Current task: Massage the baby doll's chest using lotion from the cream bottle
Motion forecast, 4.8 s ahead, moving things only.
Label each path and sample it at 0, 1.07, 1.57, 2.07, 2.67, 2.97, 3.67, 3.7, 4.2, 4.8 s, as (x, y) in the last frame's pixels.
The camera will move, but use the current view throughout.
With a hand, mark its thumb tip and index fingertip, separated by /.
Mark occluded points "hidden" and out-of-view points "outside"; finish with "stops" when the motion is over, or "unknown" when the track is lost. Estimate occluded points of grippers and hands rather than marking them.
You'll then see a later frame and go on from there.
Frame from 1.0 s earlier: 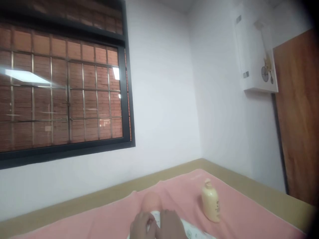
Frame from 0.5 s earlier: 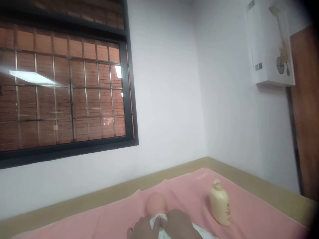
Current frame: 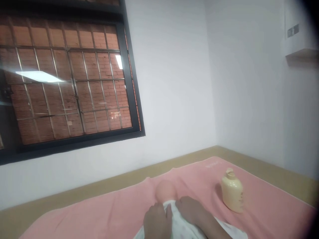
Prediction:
baby doll in white patterned onesie: (176, 223) (176, 225) (178, 226) (178, 229) (178, 228) (179, 232) (179, 236) (180, 237) outside outside
right hand: (177, 207)/(179, 213) (173, 213)/(175, 217) (179, 209)/(181, 214) unknown

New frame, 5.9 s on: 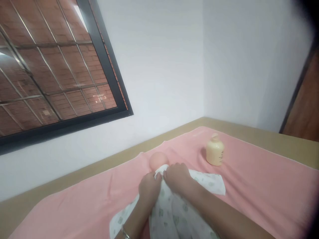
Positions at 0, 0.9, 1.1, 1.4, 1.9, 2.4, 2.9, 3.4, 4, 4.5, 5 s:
baby doll in white patterned onesie: (168, 198) (169, 198) (169, 198) (168, 197) (169, 198) (167, 198) (167, 199) (169, 200) (169, 197) (173, 202) (175, 208)
right hand: (170, 180)/(170, 181) (166, 170)/(171, 177) (167, 168)/(171, 176) (171, 177)/(171, 179) (171, 172)/(171, 175) (169, 177)/(170, 180) (166, 170)/(170, 177) (167, 172)/(170, 177) (167, 169)/(171, 177) (167, 169)/(172, 176) (169, 169)/(172, 174)

